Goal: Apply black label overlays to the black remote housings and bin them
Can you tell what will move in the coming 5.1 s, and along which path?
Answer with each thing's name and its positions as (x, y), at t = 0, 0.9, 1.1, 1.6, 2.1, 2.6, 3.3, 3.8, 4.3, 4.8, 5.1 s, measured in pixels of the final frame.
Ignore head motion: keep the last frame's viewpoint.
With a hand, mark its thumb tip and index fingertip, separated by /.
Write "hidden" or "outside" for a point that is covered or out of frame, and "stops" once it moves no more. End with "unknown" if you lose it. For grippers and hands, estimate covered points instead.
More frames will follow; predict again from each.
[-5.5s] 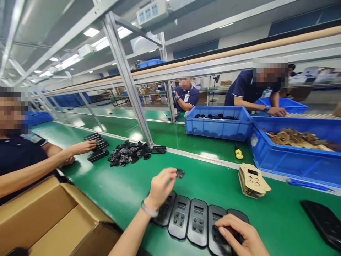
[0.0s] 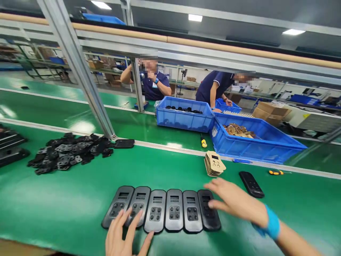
black remote housing: (209, 210) (203, 213) (192, 215) (198, 220) (220, 231) (220, 231) (220, 231) (220, 231) (206, 214) (231, 219) (221, 217)
black remote housing: (138, 206) (131, 202) (121, 200) stops
black remote housing: (118, 207) (112, 202) (102, 198) stops
black label overlay: (214, 161) (214, 161) (214, 161) (214, 161) (212, 161) (208, 170) (204, 213) (240, 177) (226, 188) (222, 199) (212, 211)
tan backing paper: hidden hidden hidden hidden hidden hidden hidden (189, 184) (184, 168) stops
left hand: (145, 228)/(142, 210) (134, 213)/(128, 195) (121, 207)/(117, 191) (115, 204)/(111, 191) (155, 203)/(155, 188) (193, 199)/(190, 185) (213, 214)/(205, 216) (192, 185)/(185, 191) (197, 238)/(192, 182) (206, 215)/(191, 186) (201, 207)/(201, 196)
right hand: (212, 204)/(203, 188) (201, 228)/(196, 203) (193, 228)/(188, 203) (191, 228)/(184, 203) (220, 170)/(215, 171) (226, 173)/(218, 167) (204, 230)/(199, 202) (266, 181)/(248, 171) (243, 179)/(223, 175) (231, 186)/(213, 179) (217, 199)/(209, 187)

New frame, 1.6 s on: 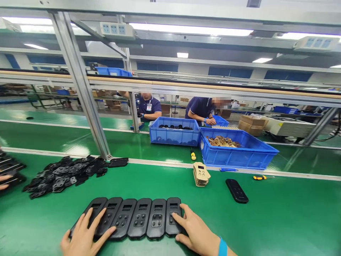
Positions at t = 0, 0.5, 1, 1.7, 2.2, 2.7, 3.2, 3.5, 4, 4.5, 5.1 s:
black remote housing: (174, 216) (182, 213) (182, 213) (182, 213) (182, 213) (183, 213) (194, 208) (189, 211) (194, 212) (194, 213) (194, 217)
black label overlay: (201, 171) (200, 171) (194, 179) (190, 220) (222, 182) (212, 195) (208, 205) (197, 217) (194, 220) stops
tan backing paper: hidden hidden hidden hidden (177, 195) (173, 181) stops
left hand: (105, 223)/(102, 211) (144, 216)/(145, 202) (177, 205)/(176, 194) (190, 214)/(187, 220) (174, 191)/(170, 199) (183, 248)/(180, 192) (185, 217)/(177, 196) (184, 212)/(186, 204) (186, 213)/(188, 203) (191, 217)/(187, 203) (195, 223)/(187, 204)
right hand: (179, 241)/(173, 215) (205, 179)/(201, 180) (206, 179)/(201, 175) (189, 237)/(182, 208) (236, 182)/(225, 175) (221, 183)/(206, 182) (211, 190)/(198, 187) (198, 203)/(193, 195) (196, 206)/(191, 198) (195, 210)/(191, 198) (194, 211)/(191, 202)

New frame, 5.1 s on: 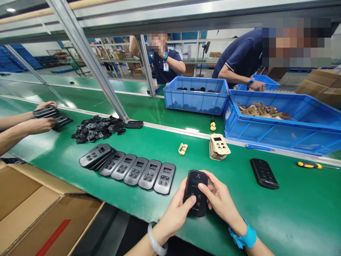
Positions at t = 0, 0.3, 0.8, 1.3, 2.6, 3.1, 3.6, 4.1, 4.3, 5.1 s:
black remote housing: (196, 193) (197, 192) (198, 193) (263, 169) (269, 173) stops
black remote housing: (165, 178) (165, 178) (165, 178) (165, 178) (165, 178) (165, 178) (165, 178) (167, 172) (181, 179) (192, 193)
black label overlay: (196, 193) (197, 192) (197, 193) (262, 168) (269, 172) stops
black label overlay: hidden hidden hidden (217, 143) (202, 174) (191, 194) (241, 166) (225, 169) (220, 176) (213, 186)
tan backing paper: hidden hidden hidden hidden hidden hidden (190, 182) (182, 163) stops
left hand: (197, 195)/(193, 174) (200, 195)/(196, 178) (203, 212)/(189, 174) (190, 209)/(196, 204) (181, 179)/(183, 174) (188, 190)/(185, 196) (181, 176)/(177, 182) (177, 185)/(171, 166) (179, 190)/(183, 171) (189, 186)/(190, 179)
right hand: (200, 183)/(199, 173) (201, 181)/(200, 173) (201, 181)/(198, 173) (265, 157)/(265, 159) (213, 170)/(208, 162) (187, 212)/(184, 184) (265, 170)/(243, 155) (239, 172)/(224, 158) (235, 178)/(217, 161) (214, 174)/(210, 165)

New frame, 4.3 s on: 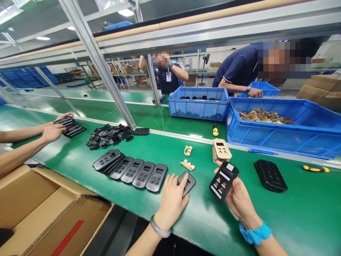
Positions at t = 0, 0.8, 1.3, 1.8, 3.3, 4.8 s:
black remote housing: (186, 183) (197, 194) (201, 195) (201, 194) (201, 192) (266, 172)
black label overlay: (224, 180) (218, 189) (202, 196) (200, 195) (201, 192) (266, 171)
blue bin of paper scraps: (282, 128) (282, 128) (282, 128) (282, 128) (282, 128) (295, 126)
left hand: (185, 193)/(188, 174) (194, 187)/(194, 181) (193, 187)/(196, 182) (197, 190)/(196, 180) (212, 207)/(202, 185) unknown
right hand: (237, 178)/(220, 164) (217, 176)/(214, 168) (207, 183)/(205, 175) (204, 186)/(203, 175) (206, 183)/(203, 178) (286, 119)/(282, 118)

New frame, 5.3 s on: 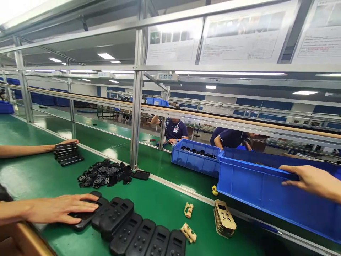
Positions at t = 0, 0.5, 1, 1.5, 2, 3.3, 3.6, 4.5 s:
black label overlay: (225, 215) (225, 215) (225, 215) (225, 215) (225, 215) (225, 215) (224, 213) outside
blue bin of paper scraps: (280, 192) (209, 174) (180, 172) (176, 171) (184, 170) stops
left hand: (76, 208)/(85, 199) (80, 213)/(88, 204) (74, 166)/(72, 174) (76, 169)/(71, 175) (83, 161)/(77, 170) outside outside unknown
right hand: (281, 182)/(277, 171) (205, 167)/(202, 157) (170, 170)/(172, 166) (166, 170)/(168, 166) (175, 172)/(176, 168) (189, 205)/(188, 194) (222, 224)/(219, 215) (217, 243)/(210, 234)

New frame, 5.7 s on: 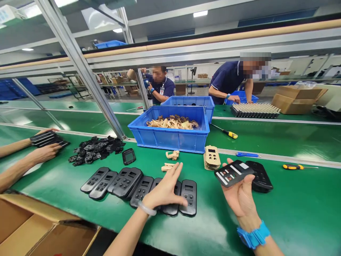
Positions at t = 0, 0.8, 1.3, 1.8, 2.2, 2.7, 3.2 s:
black remote housing: (188, 197) (192, 199) (193, 202) stops
black label overlay: (234, 173) (213, 193) (218, 191) (195, 204) stops
left hand: (187, 203)/(182, 166) (192, 208)/(183, 179) (186, 198)/(182, 183) (186, 197)/(187, 187) (186, 196)/(186, 187) (190, 198)/(188, 185) (195, 202)/(191, 183)
right hand: (253, 171)/(232, 161) (222, 179)/(203, 171) (213, 181)/(207, 170) (199, 191)/(196, 181) stops

